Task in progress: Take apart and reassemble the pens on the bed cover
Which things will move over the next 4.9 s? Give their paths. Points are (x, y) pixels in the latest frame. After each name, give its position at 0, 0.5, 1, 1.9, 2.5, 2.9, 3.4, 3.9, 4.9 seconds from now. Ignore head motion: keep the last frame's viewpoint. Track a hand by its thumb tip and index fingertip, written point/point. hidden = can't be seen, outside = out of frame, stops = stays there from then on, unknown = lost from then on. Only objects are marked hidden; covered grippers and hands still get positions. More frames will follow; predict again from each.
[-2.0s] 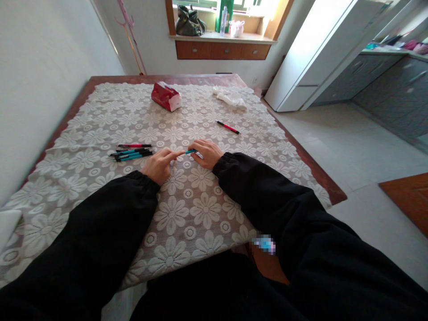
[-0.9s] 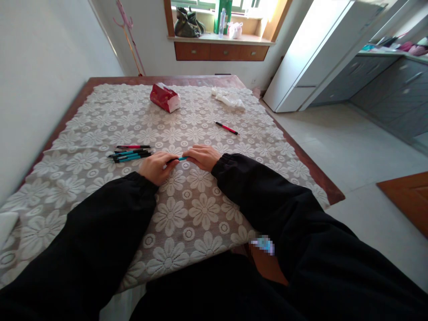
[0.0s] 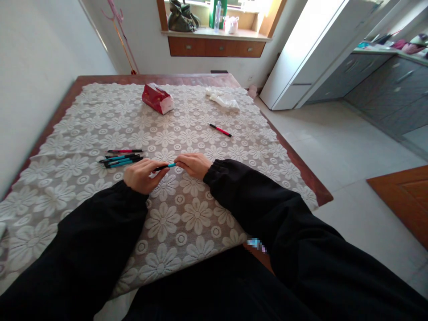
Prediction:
teal and black pen: (171, 165) (177, 164) (183, 163) (183, 164) (185, 159) (186, 158) (186, 157) (185, 159) (210, 142)
left hand: (168, 170)/(168, 166) (174, 168)/(173, 165) (182, 166)/(181, 163) (181, 166)/(181, 164) (176, 161)/(177, 166) (176, 160)/(176, 167) (174, 160)/(173, 167) (173, 159)/(171, 171) (144, 161)/(149, 154)
right hand: (175, 166)/(175, 166) (177, 167)/(178, 161) (185, 165)/(185, 163) (183, 166)/(187, 163) (185, 160)/(189, 159) (186, 159)/(190, 158) (186, 158)/(190, 157) (186, 159)/(189, 158) (213, 143)/(211, 141)

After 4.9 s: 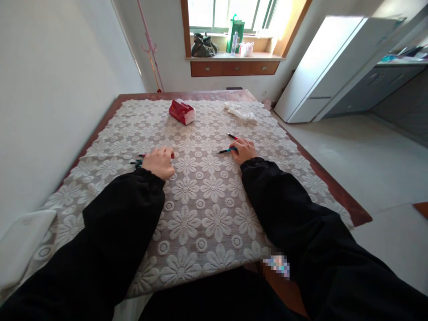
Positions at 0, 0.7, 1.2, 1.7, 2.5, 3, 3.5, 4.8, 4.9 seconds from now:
teal and black pen: (229, 150) (235, 141) stops
teal pen with black clicker: hidden hidden hidden (178, 144) (207, 163) stops
left hand: (169, 165)/(173, 158) (160, 168)/(167, 162) (160, 163)/(164, 161) (178, 143)/(173, 138) (196, 167)/(195, 163) (195, 167)/(194, 168) (196, 167)/(195, 163) stops
right hand: (232, 151)/(230, 149) (241, 145)/(239, 142) (241, 142)/(241, 142) (219, 154)/(217, 145) (212, 164)/(214, 168) (212, 165)/(214, 167) stops

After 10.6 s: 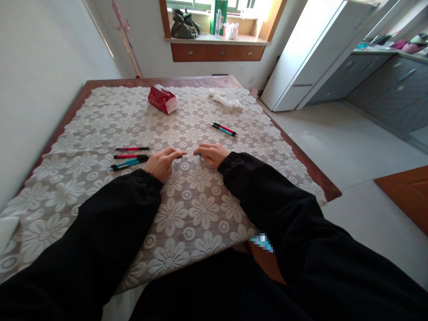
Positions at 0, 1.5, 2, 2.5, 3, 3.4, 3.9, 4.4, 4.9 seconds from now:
teal pen with black clicker: (199, 154) (201, 153) (199, 153) (202, 153) (202, 158) (199, 153) (197, 158) (195, 155) (190, 161)
left hand: (172, 159)/(187, 152) (181, 161)/(186, 158) (176, 163)/(183, 157) (180, 161)/(182, 159) (180, 160)/(181, 158) (182, 162)/(184, 162) (182, 162)/(183, 163) (185, 162)/(185, 158) (186, 166)/(188, 161)
right hand: (205, 156)/(194, 156) (198, 156)/(198, 153) (202, 153)/(197, 153) (202, 155)/(200, 155) (200, 161)/(198, 161) (201, 155)/(197, 153) (199, 155)/(195, 156) (195, 156)/(196, 155) (188, 165)/(190, 162)

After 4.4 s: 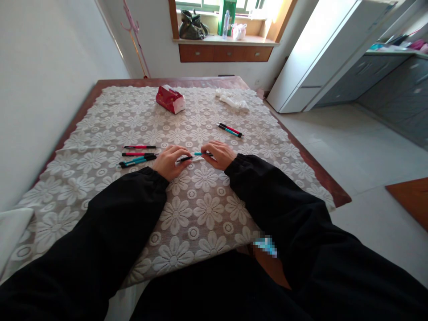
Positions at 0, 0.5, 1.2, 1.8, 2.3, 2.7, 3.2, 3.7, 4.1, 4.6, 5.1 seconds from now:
teal pen with black clicker: (201, 154) (196, 161) (172, 150) (181, 154) (178, 152) (182, 156) (184, 157) (186, 158) (179, 151) (181, 156) (181, 159)
thin white pen refill: (197, 160) (196, 160) (195, 161) (197, 161) (198, 158) (208, 137) (201, 149) (208, 149) (209, 144) (205, 143) (200, 155)
left hand: (191, 161)/(191, 157) (192, 165)/(194, 160) (176, 153)/(172, 148) (184, 157)/(188, 153) (182, 154)/(185, 150) (186, 159)/(189, 154) (188, 160)/(190, 156) (189, 161)/(190, 157) (181, 154)/(185, 149) (184, 160)/(185, 157) (185, 161)/(185, 161)
right hand: (202, 155)/(202, 155) (194, 164)/(196, 161) (201, 159)/(200, 157) (202, 156)/(203, 159) (209, 154)/(200, 157) (204, 148)/(205, 147) (201, 153)/(203, 153) (198, 156)/(200, 153) (205, 147)/(206, 148) (206, 149)/(201, 149) (205, 155)/(201, 156)

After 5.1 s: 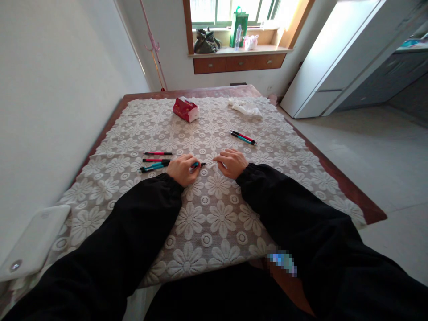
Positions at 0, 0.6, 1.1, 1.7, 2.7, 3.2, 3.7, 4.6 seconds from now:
teal pen with black clicker: (195, 165) (194, 164) (194, 164) (192, 158) (192, 157) (195, 160) (197, 162) (197, 164)
left hand: (199, 167)/(199, 167) (198, 167)/(198, 166) (201, 166)/(199, 165) (200, 160)/(199, 158) (192, 159)/(199, 151) (197, 162)/(204, 156) (198, 164)/(205, 158) (201, 165)/(207, 159)

